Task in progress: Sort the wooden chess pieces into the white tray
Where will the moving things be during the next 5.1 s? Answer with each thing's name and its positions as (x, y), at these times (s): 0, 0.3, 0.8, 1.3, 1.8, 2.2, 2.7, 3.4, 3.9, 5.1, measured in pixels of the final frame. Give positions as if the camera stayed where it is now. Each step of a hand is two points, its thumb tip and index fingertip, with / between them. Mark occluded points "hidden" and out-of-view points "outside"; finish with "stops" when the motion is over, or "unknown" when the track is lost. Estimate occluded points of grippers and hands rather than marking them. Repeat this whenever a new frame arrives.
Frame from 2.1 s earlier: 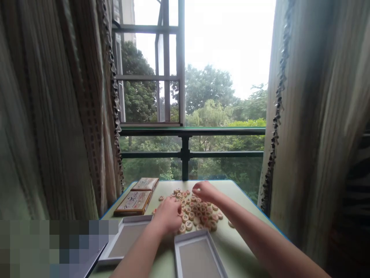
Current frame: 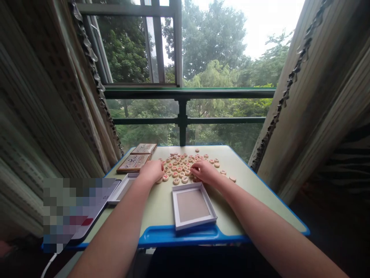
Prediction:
left hand: (162, 173)/(163, 173) (162, 173)/(163, 172) (161, 170)/(164, 169) (161, 168)/(161, 167) (164, 168)/(162, 168) (166, 168)/(168, 167) (165, 172)/(170, 170) (165, 170)/(169, 169) (159, 180)/(164, 175) (160, 174)/(167, 169)
right hand: (191, 168)/(192, 172) (193, 168)/(193, 170) (226, 177)/(230, 178) (229, 178)/(227, 177) (221, 166)/(219, 163) (216, 165)/(214, 164) (213, 163)/(212, 164) (216, 164)/(217, 164) (212, 161)/(211, 162) (210, 161)/(209, 163)

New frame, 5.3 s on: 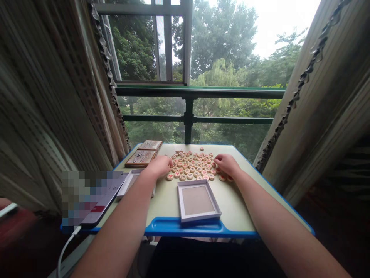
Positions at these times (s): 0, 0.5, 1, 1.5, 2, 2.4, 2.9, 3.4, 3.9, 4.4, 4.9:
left hand: (170, 169)/(173, 167) (173, 163)/(170, 165) (170, 163)/(173, 160) (166, 163)/(171, 161) (169, 164)/(173, 165) (169, 162)/(173, 164) (169, 163)/(173, 164) (170, 162)/(173, 164) (170, 163)/(173, 164) (169, 163)/(173, 164) (161, 156)/(166, 155)
right hand: (215, 159)/(214, 162) (213, 160)/(213, 164) (214, 160)/(213, 163) (213, 159)/(212, 163) (188, 151)/(187, 150) (185, 152)/(184, 151) (191, 150)/(185, 151) (178, 152)/(176, 152) (177, 147)/(174, 148) (180, 149)/(178, 151) (195, 102)/(188, 101)

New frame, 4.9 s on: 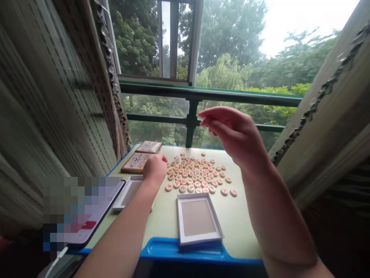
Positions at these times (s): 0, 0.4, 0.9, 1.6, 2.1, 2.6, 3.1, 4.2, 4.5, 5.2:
left hand: (161, 165)/(166, 163) (169, 171)/(172, 172) (178, 187)/(183, 181) (179, 195)/(183, 192) (178, 193)/(181, 192) (177, 192)/(182, 192) (176, 190)/(180, 191) (185, 175)/(192, 170) (183, 173)/(188, 173) (166, 176)/(171, 175)
right hand: (206, 118)/(197, 115) (213, 203)/(209, 200) (232, 196)/(227, 184) (226, 197)/(220, 189) (221, 194)/(217, 191) (222, 194)/(219, 188) (223, 196)/(220, 191) (205, 186)/(201, 178) (206, 183)/(202, 179) (210, 196)/(205, 195)

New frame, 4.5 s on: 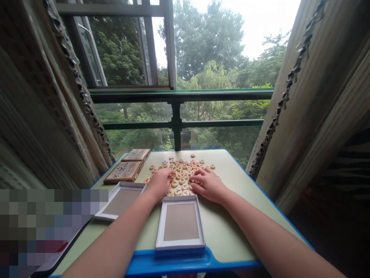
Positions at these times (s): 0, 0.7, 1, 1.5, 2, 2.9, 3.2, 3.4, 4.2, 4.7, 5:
white square tray: (180, 222) (180, 222) (180, 222) (187, 222) (193, 219) (193, 221) (185, 220) (188, 218) (200, 229) (191, 226) (181, 226)
left hand: (168, 175)/(175, 175) (151, 181)/(157, 179) (153, 177)/(158, 177) (180, 184)/(178, 187) (178, 180)/(180, 180) (175, 174)/(176, 168) (176, 173)/(175, 166) (178, 176)/(177, 174) (175, 176)/(178, 175) (176, 176)/(177, 177) (175, 176)/(179, 167)
right hand: (191, 183)/(188, 179) (196, 195)/(190, 195) (198, 176)/(194, 181) (195, 198)/(192, 200) (198, 179)/(195, 181) (194, 193)/(194, 195) (192, 194)/(194, 197) (196, 194)/(193, 195) (199, 201)/(199, 199) (193, 200)/(194, 199) (188, 195)/(190, 196)

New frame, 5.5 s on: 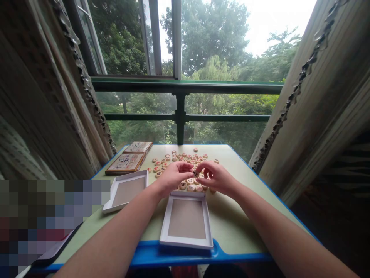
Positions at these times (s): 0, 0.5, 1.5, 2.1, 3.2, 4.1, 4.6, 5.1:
white square tray: (187, 220) (187, 220) (187, 221) (191, 220) (193, 219) (188, 214) stops
round wooden chess piece: (194, 171) (193, 192) (198, 195) (199, 194) (200, 195) (197, 195) stops
left hand: (196, 173)/(195, 166) (182, 166)/(185, 164) (186, 189)/(183, 193) (187, 192)/(184, 192) (187, 193)/(183, 193) (186, 185)/(183, 186) (159, 169)/(162, 165) (157, 168)/(164, 160)
right hand: (198, 177)/(198, 172) (197, 197)/(195, 191) (202, 204)/(194, 199) (204, 202)/(195, 202) (203, 198)/(196, 199) (202, 192)/(193, 193) (207, 163)/(209, 158) (205, 166)/(204, 162)

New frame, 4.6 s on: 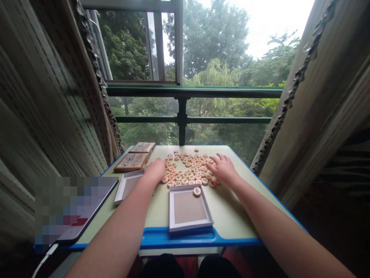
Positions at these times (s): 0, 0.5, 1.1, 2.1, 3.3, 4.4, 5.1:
round wooden chess piece: hidden hidden hidden hidden (191, 179) (197, 200) (199, 200)
left hand: (162, 168)/(165, 164) (160, 167)/(167, 160) (180, 169)/(182, 167) (174, 170)/(177, 171) (189, 178)/(190, 174) (189, 178)/(188, 182) (187, 178)/(187, 183)
right hand: (207, 163)/(208, 159) (205, 166)/(204, 163) (202, 170)/(200, 168) (203, 169)/(200, 163) (196, 189)/(192, 182) (199, 205)/(194, 203) (202, 203)/(196, 200)

